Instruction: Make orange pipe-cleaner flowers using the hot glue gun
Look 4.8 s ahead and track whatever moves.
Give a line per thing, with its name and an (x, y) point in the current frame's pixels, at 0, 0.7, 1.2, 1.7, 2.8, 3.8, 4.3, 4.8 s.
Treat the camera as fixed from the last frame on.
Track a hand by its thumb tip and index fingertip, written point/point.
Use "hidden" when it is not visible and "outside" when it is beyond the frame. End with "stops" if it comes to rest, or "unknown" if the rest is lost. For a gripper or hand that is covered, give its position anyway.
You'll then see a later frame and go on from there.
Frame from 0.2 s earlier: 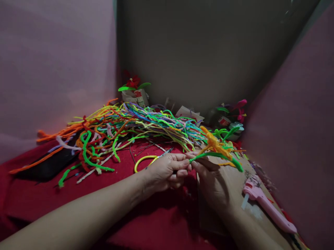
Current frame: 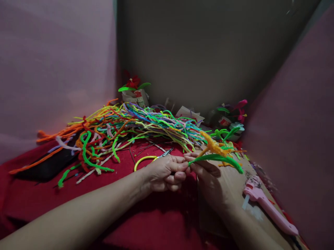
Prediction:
left hand: (190, 165)/(191, 169) (190, 164)/(187, 172) (192, 168)/(189, 177) (193, 168)/(191, 178) (191, 163)/(192, 170) (191, 165)/(190, 171) (186, 167)/(188, 174) (191, 169)/(188, 176)
right hand: (192, 163)/(187, 160) (191, 162)/(186, 160) (192, 166)/(187, 157) (192, 168)/(190, 160) (193, 163)/(186, 156) (194, 162)/(188, 168) (192, 161)/(192, 174) (191, 164)/(184, 160)

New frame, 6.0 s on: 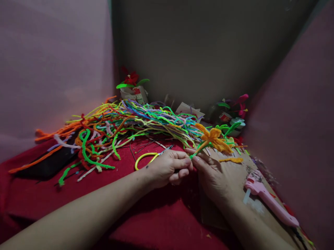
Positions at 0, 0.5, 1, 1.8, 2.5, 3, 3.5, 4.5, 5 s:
left hand: (194, 160)/(191, 169) (193, 161)/(193, 166) (193, 157)/(189, 165) (189, 159)/(192, 166) (189, 163)/(188, 171) (193, 163)/(191, 168) (191, 161)/(189, 169) (190, 160)/(190, 164) (194, 158)/(195, 161)
right hand: (194, 158)/(187, 150) (194, 156)/(187, 157) (192, 157)/(187, 157) (192, 157)/(189, 166) (194, 164)/(190, 157) (195, 160)/(190, 154) (194, 159)/(188, 160) (194, 157)/(187, 158) (194, 158)/(187, 152)

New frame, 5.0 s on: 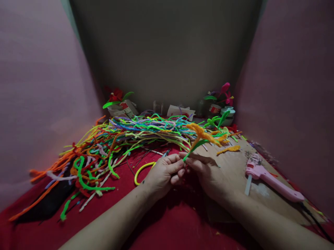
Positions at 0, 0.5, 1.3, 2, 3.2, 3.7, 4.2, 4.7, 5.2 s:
left hand: (187, 160)/(189, 163) (187, 166)/(186, 172) (186, 165)/(185, 174) (187, 164)/(187, 173) (186, 161)/(184, 170) (184, 164)/(186, 165) (182, 166)/(183, 162) (180, 162)/(184, 166) (187, 158)/(186, 168)
right hand: (187, 160)/(179, 155) (188, 159)/(180, 158) (185, 163)/(179, 157) (185, 160)/(178, 157) (187, 158)/(179, 152) (188, 158)/(181, 156) (186, 158)/(190, 168) (184, 161)/(183, 169) (188, 160)/(187, 171)

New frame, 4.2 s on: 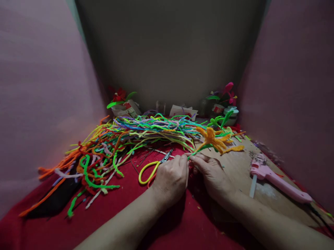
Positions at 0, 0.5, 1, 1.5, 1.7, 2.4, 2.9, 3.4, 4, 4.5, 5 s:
orange pipe-cleaner flower with green leaf: (206, 144) (203, 144) (204, 143) (190, 148) (188, 149) (188, 150) (184, 152) (182, 151) (185, 156) (188, 149) (186, 149)
left hand: (187, 165)/(187, 161) (184, 161)/(188, 165) (192, 157)/(190, 167) (191, 165)/(188, 163) (191, 167)/(189, 166) (191, 166)/(188, 166) (190, 165)/(185, 163) (190, 166)/(187, 167) (189, 171)/(185, 172) (193, 169)/(187, 167) (191, 167)/(189, 170)
right hand: (191, 157)/(195, 167) (188, 159)/(188, 167) (193, 159)/(192, 169) (184, 169)/(187, 178) (184, 171)/(189, 181) (183, 173)/(183, 185) (181, 174)/(180, 187) (181, 177)/(171, 185) (188, 191)/(173, 194) (186, 174)/(180, 182) (186, 175)/(181, 182)

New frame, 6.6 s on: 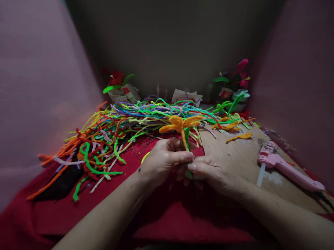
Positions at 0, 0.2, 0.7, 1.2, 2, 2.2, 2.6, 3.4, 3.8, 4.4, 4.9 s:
orange pipe-cleaner flower with green leaf: (184, 134) (190, 138) (190, 136) (184, 136) (186, 133) (183, 133) (184, 135) (189, 140) (184, 135) (187, 134) (187, 136)
left hand: (196, 156)/(192, 159) (200, 162)/(194, 155) (199, 158)/(192, 158) (194, 155)/(194, 158) (194, 152)/(189, 158) (195, 153)/(190, 162) (196, 151)/(189, 164) (197, 161)/(191, 176) (193, 151)/(192, 162) (196, 155)/(190, 159) (195, 157)/(189, 159)
right hand: (188, 167)/(184, 182) (188, 176)/(175, 186) (188, 168)/(182, 175) (188, 165)/(178, 177) (189, 160)/(189, 175) (188, 161)/(186, 174) (187, 164)/(184, 178) (191, 178)/(180, 183) (191, 170)/(183, 177) (190, 164)/(187, 173) (187, 166)/(184, 177)

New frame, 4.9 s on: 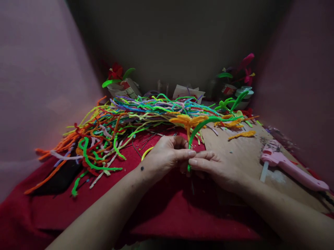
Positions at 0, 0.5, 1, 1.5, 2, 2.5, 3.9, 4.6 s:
orange pipe-cleaner flower with green leaf: (190, 133) (189, 133) (188, 129) (181, 130) (189, 129) (185, 127) (186, 125) (187, 130)
left hand: (198, 153)/(192, 156) (196, 155)/(196, 154) (199, 149)/(193, 156) (196, 152)/(192, 160) (197, 146)/(197, 148) (199, 153)/(193, 154) (198, 150)/(189, 152) (195, 152)/(191, 152)

